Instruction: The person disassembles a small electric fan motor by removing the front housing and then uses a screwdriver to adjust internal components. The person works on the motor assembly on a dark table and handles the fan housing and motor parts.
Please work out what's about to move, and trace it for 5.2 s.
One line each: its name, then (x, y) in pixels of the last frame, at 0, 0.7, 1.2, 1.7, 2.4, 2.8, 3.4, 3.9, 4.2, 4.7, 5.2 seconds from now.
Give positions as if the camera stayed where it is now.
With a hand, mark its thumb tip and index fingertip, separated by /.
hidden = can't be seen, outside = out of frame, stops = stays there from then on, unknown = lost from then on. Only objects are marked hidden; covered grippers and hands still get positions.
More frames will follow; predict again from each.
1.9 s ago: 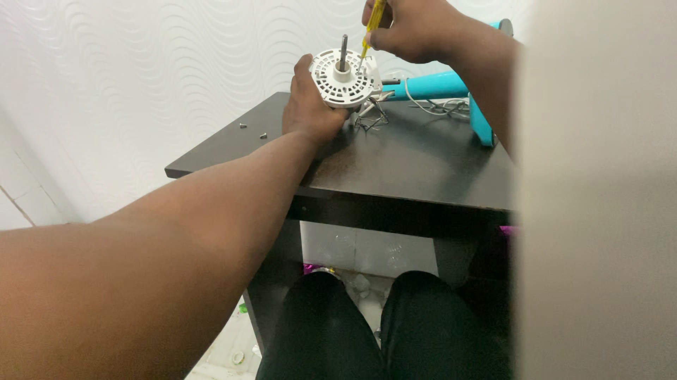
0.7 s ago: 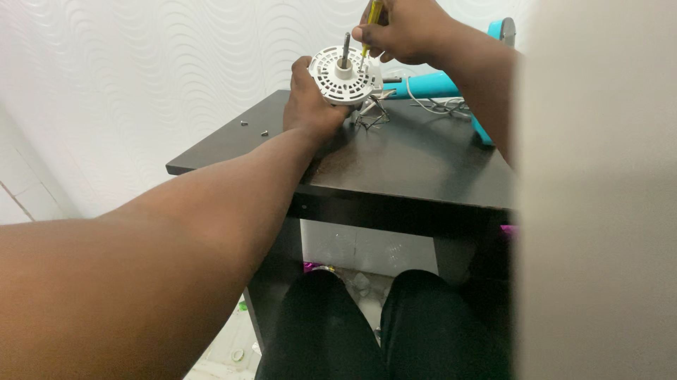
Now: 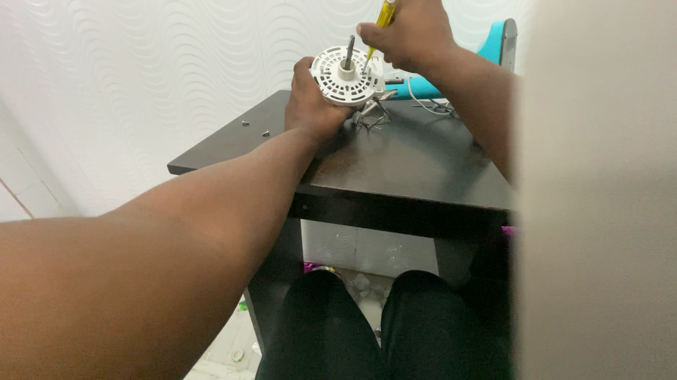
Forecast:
yellow screwdriver: (380, 28) (377, 31) (374, 25) (382, 31) (409, 75) (413, 100) (379, 76) (275, 88) (265, 86) (257, 112) (250, 120)
fan motor with white housing: (347, 76) (345, 76) (345, 76) (345, 76) (351, 77) (342, 75) (340, 76) (353, 67) (348, 57) (351, 50) (345, 54)
left hand: (359, 104)/(311, 59) (362, 103)/(309, 60) (361, 101)/(312, 60) (360, 103)/(309, 60) (343, 108)/(317, 66) (339, 102)/(314, 74) (338, 100)/(315, 77) (337, 99)/(313, 74) (335, 101)/(311, 74) (331, 107)/(307, 77) (329, 110)/(305, 77)
right hand: (362, 29)/(383, 32) (372, 28)/(377, 33) (365, 22)/(380, 33) (368, 25)/(392, 42) (421, 66)/(418, 81) (421, 85)/(409, 95) (361, 86)/(351, 90) (276, 113)/(272, 104) (279, 119)/(271, 108) (284, 125)/(281, 111) (286, 124)/(283, 115)

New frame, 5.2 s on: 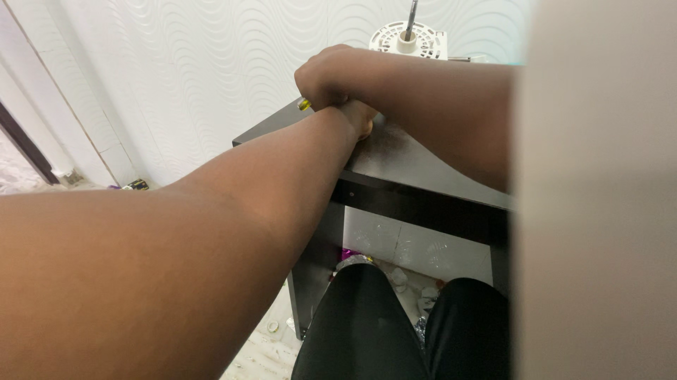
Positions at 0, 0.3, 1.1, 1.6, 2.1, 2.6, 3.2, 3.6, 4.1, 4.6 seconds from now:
yellow screwdriver: (304, 104) (302, 79) (451, 54) (434, 54) (454, 22) (456, 25) (426, 22) (425, 14) (430, 13) (460, 34)
fan motor with white housing: (408, 42) (404, 47) (400, 60) (401, 62) (406, 68) (407, 68) (408, 69) (408, 68) (410, 69) (405, 67)
left hand: (384, 101)/(363, 65) (387, 98)/(365, 62) (401, 89)/(371, 57) (401, 99)/(375, 57) (399, 98)/(378, 57) (397, 96)/(378, 57) (396, 98)/(378, 56) (398, 97)/(380, 56) (400, 99)/(381, 56) (395, 99)/(377, 58)
right hand: (339, 112)/(336, 102) (314, 99)/(318, 86) (419, 76)/(424, 70) (415, 72)/(419, 63) (430, 44)/(431, 39) (426, 44)/(430, 38) (422, 49)/(418, 41) (411, 51)/(418, 45) (412, 41)/(419, 51) outside/(438, 24)

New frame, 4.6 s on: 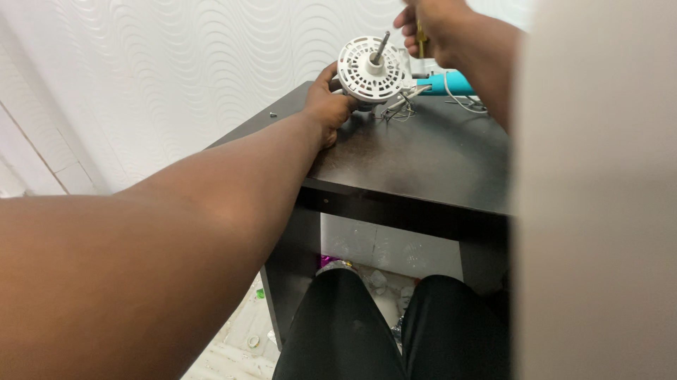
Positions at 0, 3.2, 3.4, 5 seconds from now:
yellow screwdriver: (422, 38) (389, 16) (389, 11) hidden
right hand: outside/(401, 29) outside/(400, 2) outside/(408, 12) unknown

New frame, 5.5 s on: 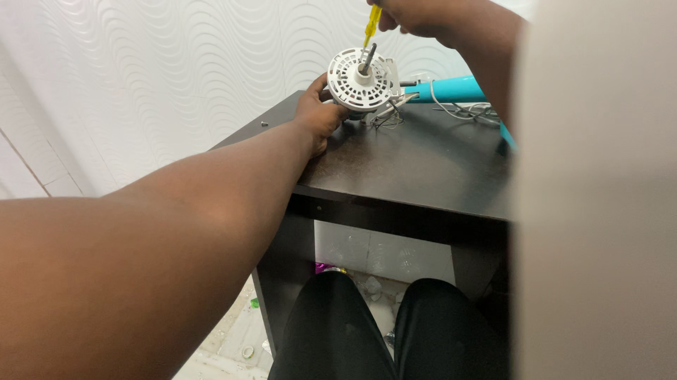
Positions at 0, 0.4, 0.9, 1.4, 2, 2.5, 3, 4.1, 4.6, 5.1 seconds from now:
yellow screwdriver: (372, 22) (376, 23) (381, 25) (374, 27) (374, 30) (373, 24) (370, 23) hidden (377, 18) (389, 48)

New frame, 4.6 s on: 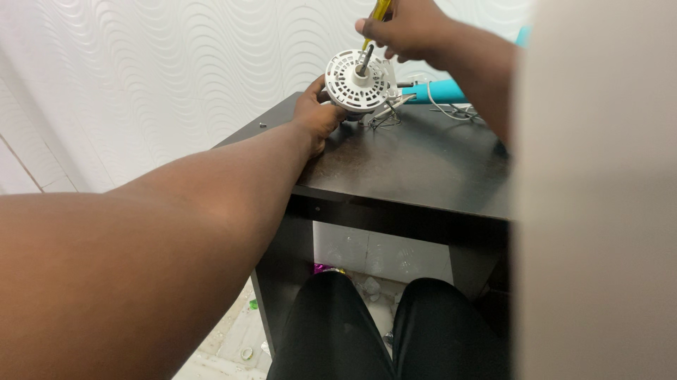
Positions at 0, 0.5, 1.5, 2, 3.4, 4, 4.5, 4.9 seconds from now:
yellow screwdriver: (376, 19) (388, 49) (388, 39) (386, 26) (376, 24) (373, 31) (369, 29) (368, 27)
right hand: (369, 13)/(379, 25) (377, 61)/(380, 50) (379, 43)/(383, 50) (388, 13)/(393, 24) outside/(380, 12) (371, 5)/(390, 17) outside/(383, 12) outside/(390, 17)

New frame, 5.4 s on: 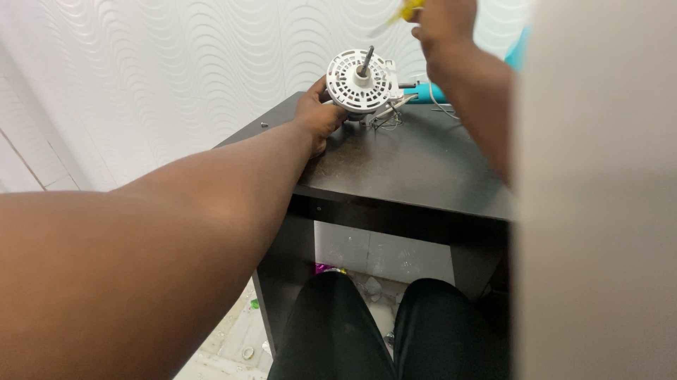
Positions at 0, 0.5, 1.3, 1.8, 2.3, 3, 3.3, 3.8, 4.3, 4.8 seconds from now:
yellow screwdriver: (404, 13) (417, 130) (428, 131) (425, 137) stops
fan motor with white housing: (361, 82) (366, 83) (366, 86) (370, 88) (375, 90) stops
left hand: (353, 109)/(337, 74) (360, 109)/(343, 74) (351, 111)/(347, 95) (354, 117)/(353, 105) (265, 118)/(259, 114) (332, 114)/(321, 116) (374, 108)/(365, 112) (376, 110)/(363, 113) (378, 117)/(364, 119) (374, 110)/(343, 95)
right hand: outside/(413, 1) (415, 81)/(409, 93) (415, 81)/(409, 91) (424, 81)/(416, 91) (432, 80)/(420, 90) stops

